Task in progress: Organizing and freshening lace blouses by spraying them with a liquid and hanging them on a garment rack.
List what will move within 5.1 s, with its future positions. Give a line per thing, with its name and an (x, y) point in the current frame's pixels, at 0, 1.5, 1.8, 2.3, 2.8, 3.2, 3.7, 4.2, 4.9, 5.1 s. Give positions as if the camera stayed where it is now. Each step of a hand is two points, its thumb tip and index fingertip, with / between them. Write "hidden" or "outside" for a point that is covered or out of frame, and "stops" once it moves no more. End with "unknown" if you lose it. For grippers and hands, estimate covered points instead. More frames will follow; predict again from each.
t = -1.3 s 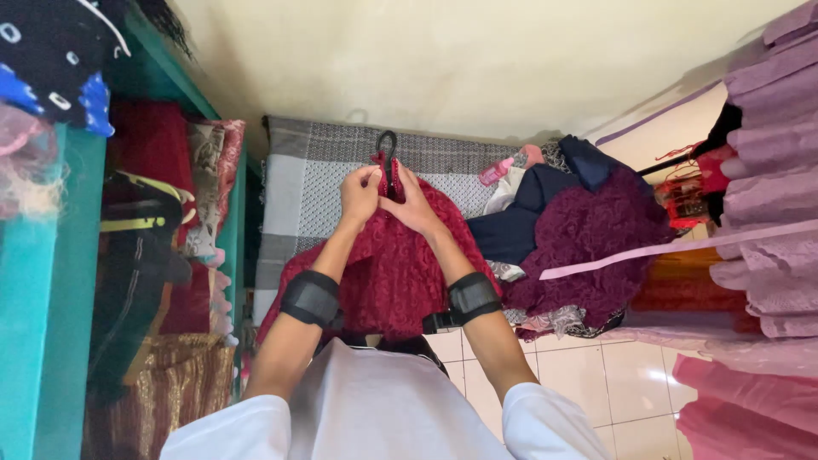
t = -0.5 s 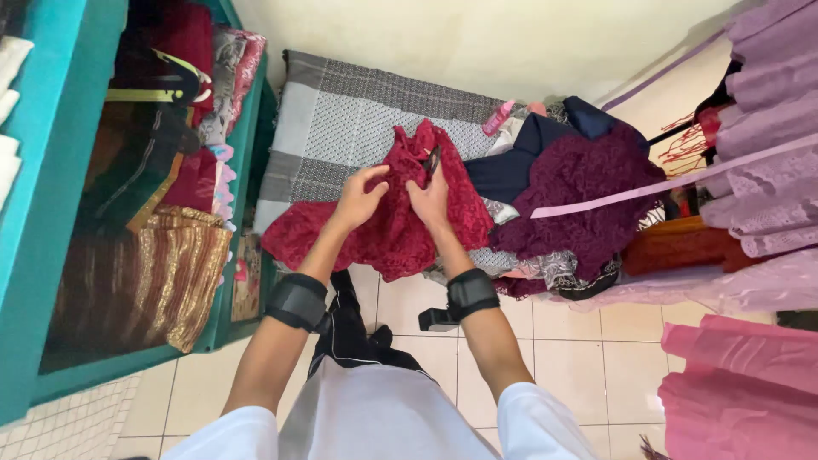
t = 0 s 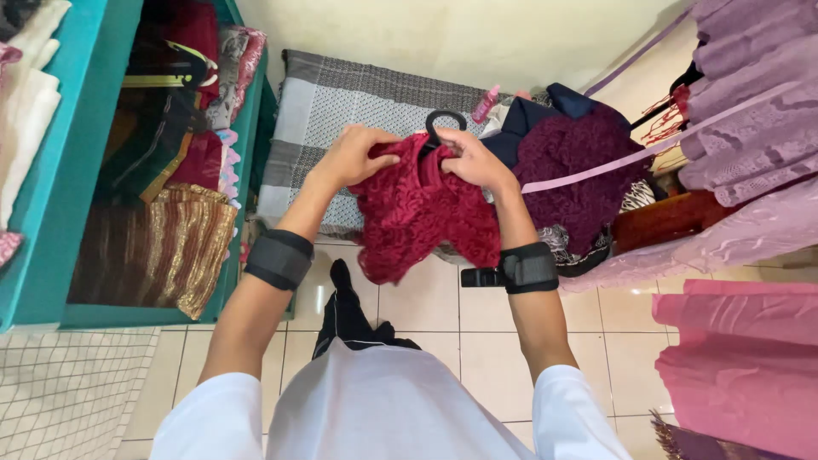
red lace blouse: (419, 215) (359, 306) (396, 264) (402, 160) (390, 129) (382, 149) (380, 136) (371, 146) stops
black plastic hanger: (435, 138) (388, 183) (434, 136) (428, 65) (406, 35) (392, 80) (389, 90) stops
left hand: (398, 161)/(403, 140) (337, 241)/(340, 228) (356, 186)/(353, 171) (353, 97)/(352, 85) (344, 37)/(342, 23) (340, 78)/(340, 69) (353, 105)/(347, 86) (359, 147)/(352, 129) (382, 171)/(375, 148) (386, 171)/(381, 149)
right hand: (443, 166)/(424, 131) (418, 236)/(417, 225) (462, 181)/(467, 176) (461, 90)/(463, 88) (435, 43)/(438, 45) (421, 85)/(424, 89) (410, 97)/(413, 90) (374, 146)/(376, 138) (387, 145)/(386, 144) (387, 145)/(386, 142)

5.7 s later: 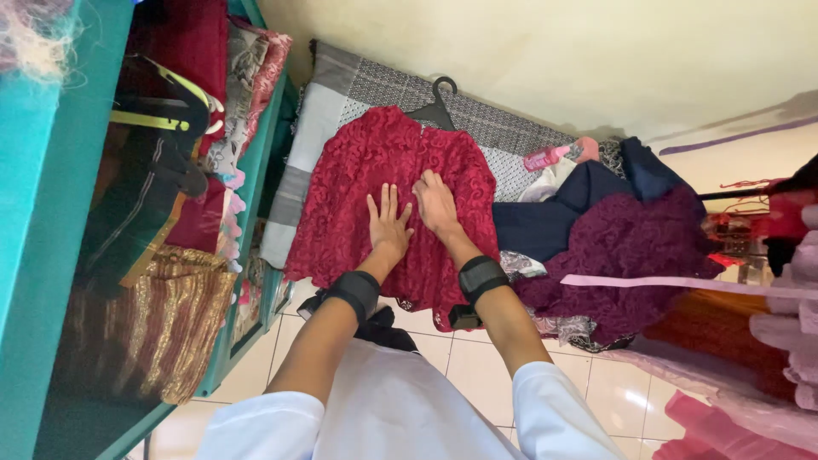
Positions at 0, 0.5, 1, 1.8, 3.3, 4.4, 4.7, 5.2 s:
red lace blouse: (394, 198) (395, 202) (403, 211) (385, 207) (404, 220) (442, 297) (447, 293) (473, 301)
black plastic hanger: (436, 111) (436, 111) (436, 111) (436, 111) (479, 112) (524, 122) (543, 82) (703, 73)
left hand: (413, 230)/(409, 203) (414, 232)/(410, 203) (425, 171)/(416, 166) (424, 186)/(417, 179) (328, 143)/(315, 124) (420, 202)/(418, 185) (417, 190)/(411, 170) (506, 165)/(503, 128)
right hand: (415, 192)/(416, 190) (432, 162)/(433, 160) (434, 166)/(436, 162) (445, 137)/(446, 136) (489, 136)/(495, 133) (569, 208)/(580, 181) (592, 211)/(595, 195) (717, 201)/(716, 184)

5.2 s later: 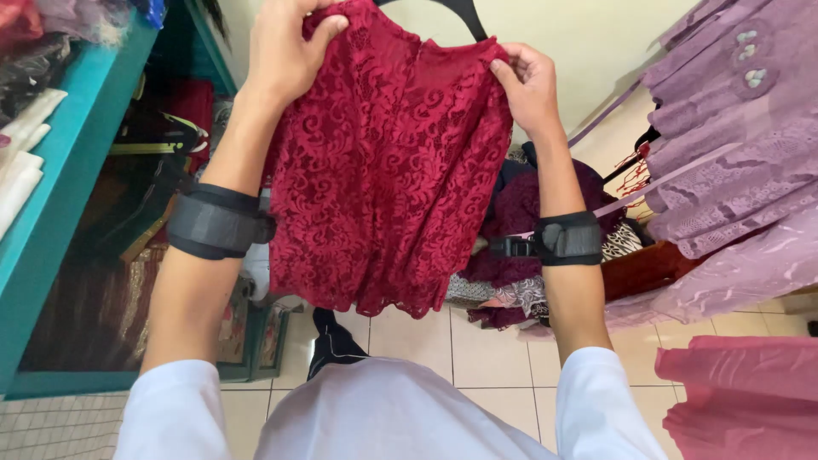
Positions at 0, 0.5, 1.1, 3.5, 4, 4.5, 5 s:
red lace blouse: (381, 166) (394, 124) (428, 175) (557, 127) (596, 160) (615, 175) (637, 180)
black plastic hanger: (458, 8) (467, 8) (478, 9) (618, 48) outside outside outside
left hand: (339, 22)/(330, 3) outside (449, 96)/(441, 67) unknown
right hand: (494, 62)/(488, 53) (480, 0)/outside (474, 77)/(466, 42) (723, 4)/outside outside outside outside

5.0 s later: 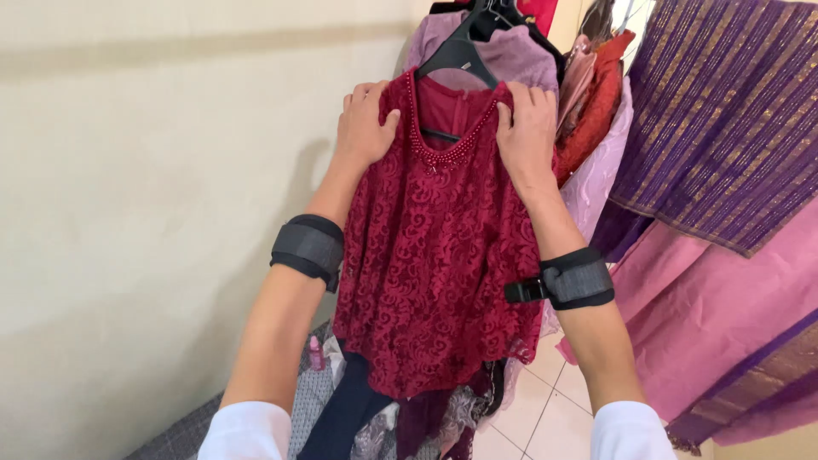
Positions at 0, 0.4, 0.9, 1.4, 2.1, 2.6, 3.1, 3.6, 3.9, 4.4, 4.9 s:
red lace blouse: (437, 243) (443, 221) (441, 207) (440, 174) (440, 143) (438, 132) (443, 151) (464, 214) stops
black plastic hanger: (458, 51) (460, 31) (462, 10) outside outside outside outside hidden hidden hidden hidden
purple lace blouse: (422, 419) (422, 419) (422, 419) (422, 419) (422, 419) (422, 419) (422, 419) (422, 419) (422, 419) (399, 317) (388, 308)
left hand: (395, 113)/(384, 80) (411, 106)/(401, 72) (412, 86)/(402, 49) (415, 69)/(405, 32) (415, 49)/(403, 11) (415, 40)/(404, 3) (399, 92)/(389, 61) (352, 234)/(340, 210) (341, 314)/(328, 296) (330, 381)/(318, 366) (349, 388)/(328, 370)
right hand: (501, 105)/(508, 83) (500, 82)/(510, 60) (495, 54)/(507, 37) (505, 10)/outside outside outside (460, 34)/(475, 3) (406, 228)/(413, 216) (397, 310)/(402, 293) (415, 340)/(428, 317) (374, 347)/(380, 340)

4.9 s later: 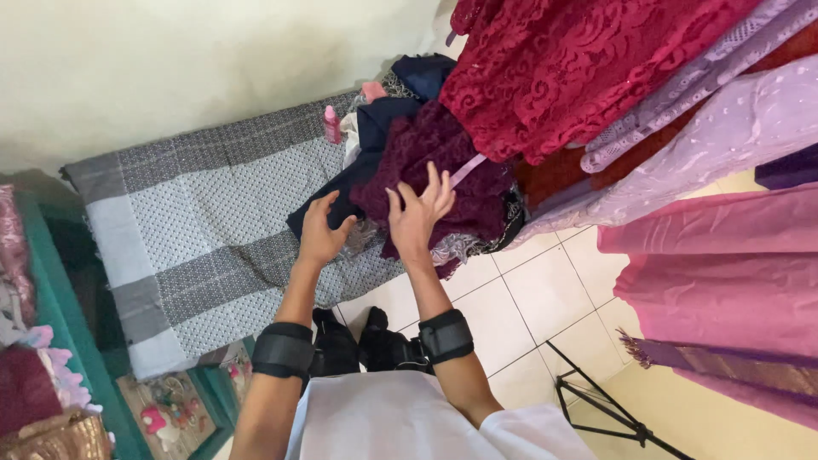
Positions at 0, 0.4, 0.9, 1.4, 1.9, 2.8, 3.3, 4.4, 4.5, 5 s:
purple lace blouse: (422, 166) (412, 216) (227, 295) (9, 408) (123, 288) (34, 273) (143, 235) (192, 236) (190, 235) (196, 212)
left hand: (352, 217)/(335, 191) (333, 227)/(328, 215) (183, 270)/(172, 266) (125, 299)/(99, 270) (161, 298)/(135, 280) outside (126, 225)/(102, 210) (182, 306)/(169, 296) (177, 288)/(164, 278) (150, 204)/(139, 195)
right hand: (391, 191)/(399, 185) (350, 219)/(357, 202) (334, 253)/(344, 213) (202, 298)/(193, 264) (265, 242)/(285, 218) (298, 153)/(290, 142) (296, 207)/(292, 188) (254, 267)/(258, 264) (238, 235)/(238, 230) (216, 166)/(205, 155)

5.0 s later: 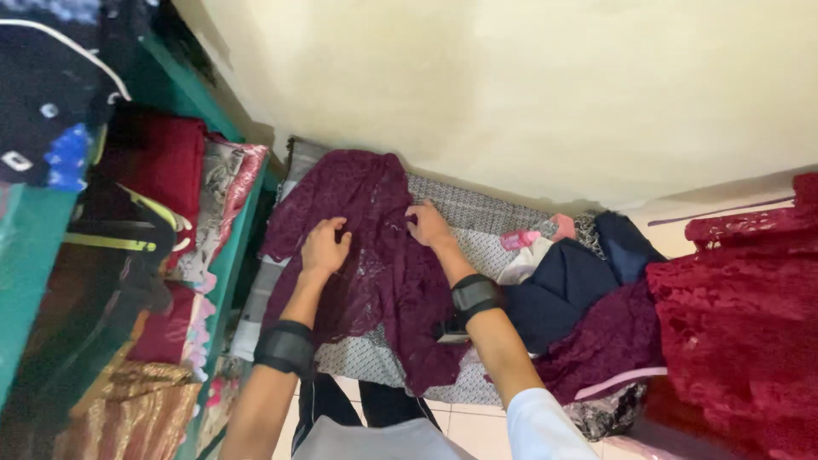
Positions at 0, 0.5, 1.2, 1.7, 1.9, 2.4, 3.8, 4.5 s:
purple lace blouse: (371, 256) (403, 243) (403, 238) (404, 247) (394, 254) (385, 262) outside outside
left hand: (348, 234)/(343, 219) (372, 206)/(355, 186) (379, 175)/(376, 146) (368, 194)/(362, 167) (364, 231)/(351, 209) (370, 248)/(360, 211) outside outside
right hand: (408, 223)/(407, 209) (476, 151)/(480, 146) (463, 181)/(477, 163) (454, 223)/(456, 204) (434, 226)/(449, 202) (426, 230)/(426, 201) (553, 448)/(554, 435) outside

